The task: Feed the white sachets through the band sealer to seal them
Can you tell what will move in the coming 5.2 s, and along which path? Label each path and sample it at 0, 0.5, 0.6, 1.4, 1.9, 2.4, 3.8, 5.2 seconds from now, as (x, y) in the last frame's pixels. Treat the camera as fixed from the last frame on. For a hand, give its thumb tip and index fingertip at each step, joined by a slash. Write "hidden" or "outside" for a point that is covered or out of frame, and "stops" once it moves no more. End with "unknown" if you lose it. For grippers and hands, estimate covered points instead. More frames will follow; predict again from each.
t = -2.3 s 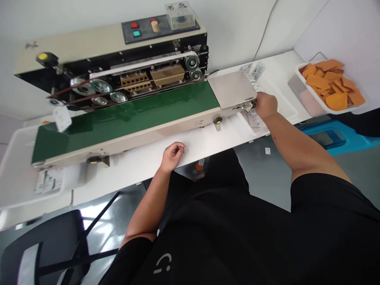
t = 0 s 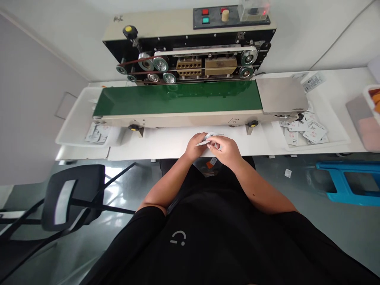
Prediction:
white sachet bunch: (207, 140) (214, 137) (214, 137) (214, 138) (214, 138) (211, 136) (206, 142) (208, 142)
white sachet: hidden (241, 102) (252, 89) (252, 78) (249, 73) (221, 77) (221, 77) hidden
right hand: (209, 145)/(206, 142) (241, 112)/(247, 101) (251, 97)/(257, 90) (255, 82)/(260, 79) (248, 79)/(253, 74) (225, 136)/(227, 126) (227, 141)/(227, 138) unknown

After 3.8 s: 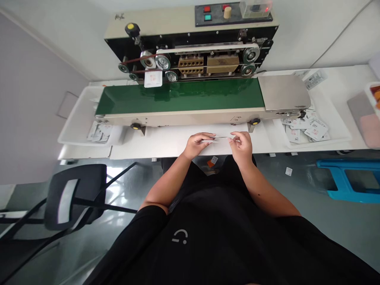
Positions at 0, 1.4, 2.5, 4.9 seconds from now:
white sachet bunch: (208, 140) (204, 140) (215, 121) (158, 67)
white sachet: (224, 138) hidden (191, 76) hidden
left hand: (211, 144)/(213, 141) (210, 143)/(212, 139) (207, 141)/(211, 130) (211, 138)/(211, 131)

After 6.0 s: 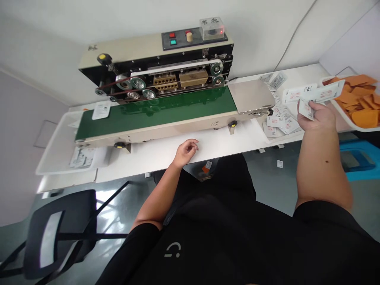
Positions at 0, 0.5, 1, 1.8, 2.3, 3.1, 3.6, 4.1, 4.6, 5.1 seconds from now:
white sachet bunch: (312, 95) (232, 135) (221, 144) (193, 144) (215, 151) (194, 144) (195, 144) (192, 143) stops
white sachet: hidden hidden hidden hidden hidden (237, 84) (215, 84) (102, 105) stops
white sachet: hidden hidden hidden hidden hidden hidden hidden hidden (211, 138) (238, 95)
left hand: (197, 148)/(197, 143) (213, 141)/(210, 132) (198, 143)/(199, 145) (191, 143)/(190, 139) (210, 150)/(208, 146) (190, 143)/(188, 139) (191, 144)/(189, 139) (186, 144)/(185, 140) stops
right hand: (307, 106)/(309, 101) (232, 137)/(231, 132) (218, 146)/(218, 141) (221, 145)/(223, 139) (220, 142)/(219, 140) (235, 92)/(234, 89) (216, 83)/(217, 84) (201, 146)/(202, 143) (213, 139)/(213, 139) (245, 98)/(242, 97)

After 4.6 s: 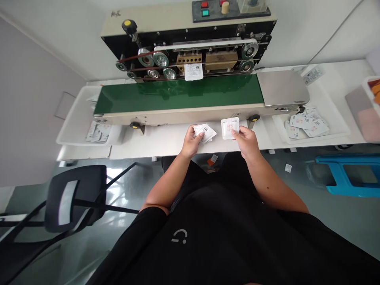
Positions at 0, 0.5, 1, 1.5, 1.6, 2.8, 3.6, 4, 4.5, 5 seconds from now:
white sachet bunch: (205, 133) (206, 134) (206, 134) (205, 133) (205, 133) (214, 142) (207, 131) stops
white sachet: (230, 128) (273, 82) (253, 66) (229, 70) (229, 70) (229, 70) (229, 70) (229, 70) hidden hidden
white sachet: hidden hidden hidden hidden hidden (228, 138) (234, 126) (287, 77) (265, 68) (244, 68)
left hand: (203, 133)/(198, 129) (203, 134)/(199, 129) (204, 134)/(200, 130) (202, 133)/(200, 129) (202, 132)/(200, 129) (210, 142)/(211, 141) (204, 132)/(201, 132) stops
right hand: (231, 130)/(230, 131) (277, 88)/(275, 86) (265, 72)/(259, 67) (257, 88)/(253, 86) (244, 108)/(241, 106) (228, 136)/(229, 140) (233, 129)/(238, 124) (287, 74)/(280, 73) (266, 75)/(266, 69) (247, 71)/(248, 72)

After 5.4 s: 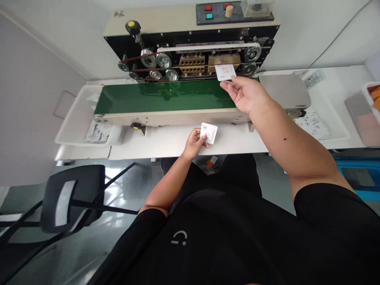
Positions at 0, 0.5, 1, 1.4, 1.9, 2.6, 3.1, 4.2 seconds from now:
white sachet bunch: (208, 133) (204, 128) (213, 131) (274, 70) (249, 72) (218, 74) stops
white sachet: (225, 72) (199, 76) (199, 76) (199, 76) (199, 76) (199, 76) hidden hidden
right hand: (229, 74)/(229, 79) (212, 144)/(207, 140) (214, 139)/(213, 138) (272, 80)/(280, 74) (252, 77)/(257, 71) unknown

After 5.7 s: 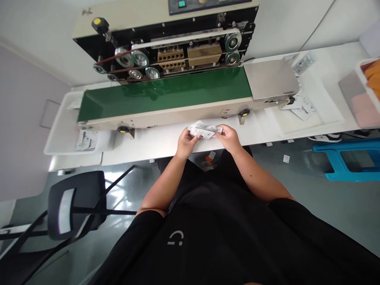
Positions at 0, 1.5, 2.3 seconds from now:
white sachet bunch: (203, 130) (196, 128) (196, 129)
white sachet: hidden (239, 57) (196, 66)
right hand: (213, 134)/(213, 131) (246, 62)/(249, 67) (213, 127)/(213, 122)

